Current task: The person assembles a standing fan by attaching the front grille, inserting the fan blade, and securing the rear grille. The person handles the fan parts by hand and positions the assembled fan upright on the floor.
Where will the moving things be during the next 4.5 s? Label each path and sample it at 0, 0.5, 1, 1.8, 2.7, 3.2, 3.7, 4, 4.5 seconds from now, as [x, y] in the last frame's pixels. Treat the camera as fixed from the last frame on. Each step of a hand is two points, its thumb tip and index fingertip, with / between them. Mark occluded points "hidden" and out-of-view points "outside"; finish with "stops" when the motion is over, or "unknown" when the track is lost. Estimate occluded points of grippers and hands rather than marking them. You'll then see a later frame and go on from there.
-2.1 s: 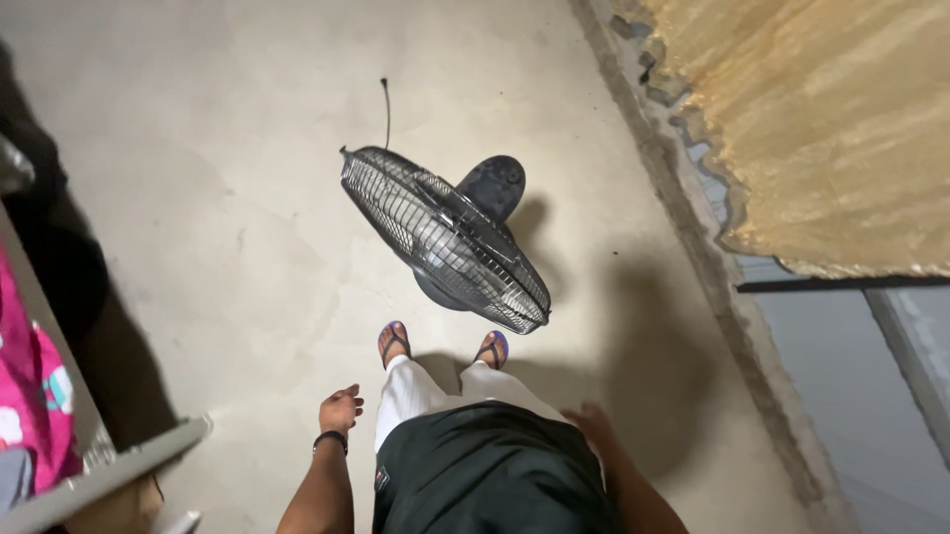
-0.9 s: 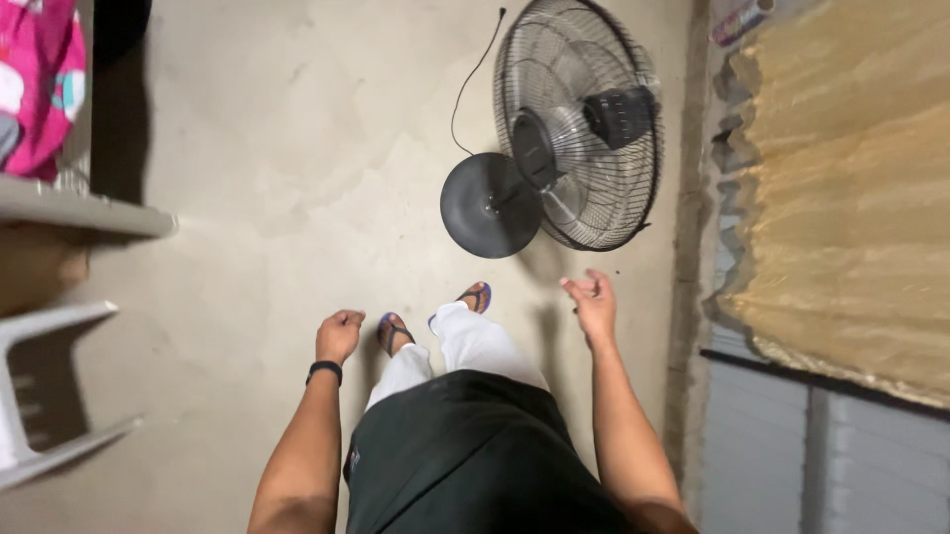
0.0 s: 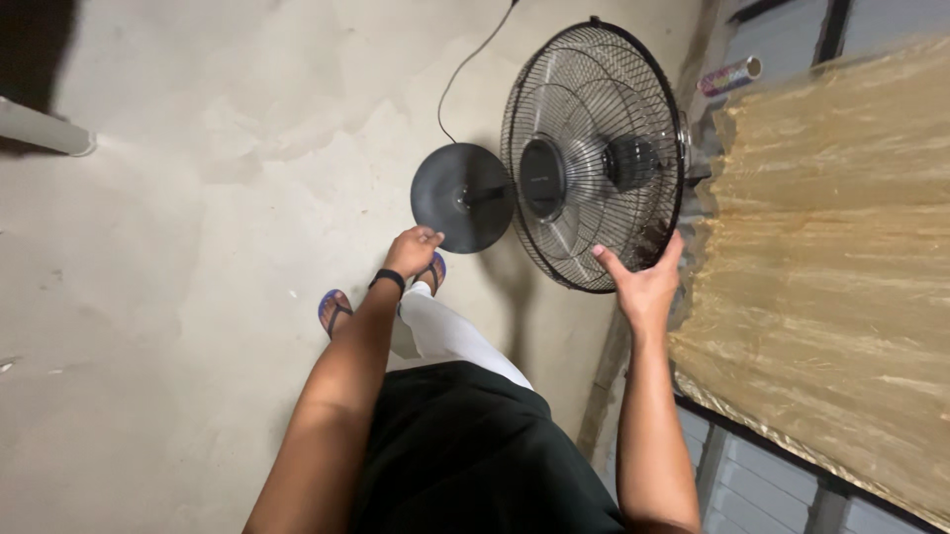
black standing fan: [582, 166] [572, 182] [543, 185] [515, 190] [516, 164] [509, 151] [590, 174] [643, 191] [667, 203]
left hand: [441, 234]/[433, 234] [489, 159]/[499, 181] [475, 155]/[496, 160] [473, 158]/[492, 176] [490, 190]/[514, 201] [484, 194]/[499, 204] [490, 127]/[494, 133] [610, 104]/[606, 86] [712, 222]/[737, 153]
right hand: [597, 249]/[665, 224] [597, 255]/[658, 238] [586, 255]/[651, 223] [647, 272]/[655, 241] [559, 279]/[541, 273] [561, 273]/[547, 270] [606, 274]/[593, 276] [662, 276]/[653, 276] [646, 299]/[636, 304]

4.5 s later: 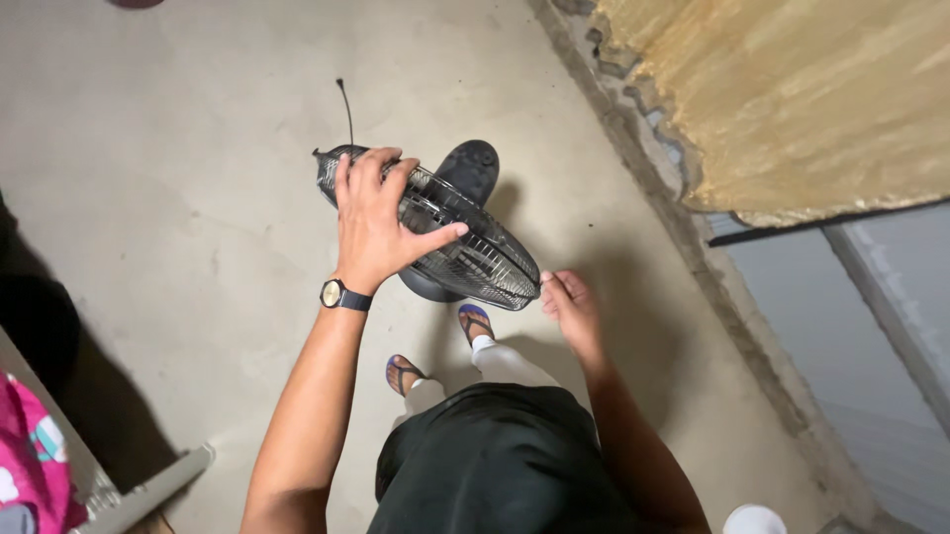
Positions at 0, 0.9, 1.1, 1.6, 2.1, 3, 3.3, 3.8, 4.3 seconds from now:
black standing fan: [442, 225] [446, 219] [446, 220] [436, 229] [407, 230] [399, 225] [400, 226] [396, 229] [405, 230]
left hand: [463, 230]/[414, 164] [473, 224]/[423, 166] [473, 225]/[423, 166] [462, 227]/[408, 160] [270, 131]/[281, 139] [304, 134]/[310, 129] [301, 132]/[305, 123] [294, 138]/[302, 129] [294, 149]/[305, 148]
right hand: [547, 276]/[545, 287] [549, 277]/[540, 280] [550, 279]/[539, 275] [553, 272]/[548, 271] [489, 291]/[523, 238] [455, 290]/[494, 220] [454, 293]/[497, 223] [456, 296]/[499, 223] [523, 255]/[524, 217]

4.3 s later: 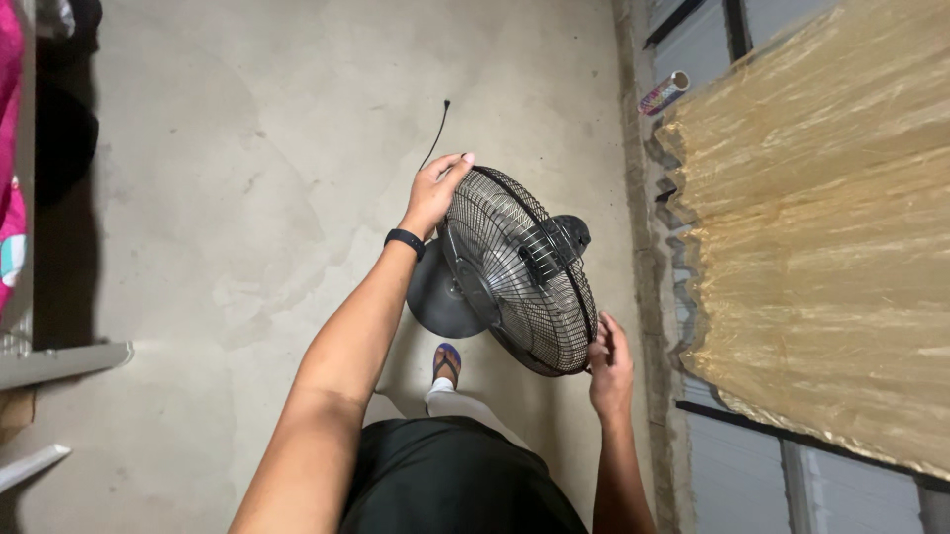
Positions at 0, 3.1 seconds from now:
left hand: [469, 162]/[468, 164] outside

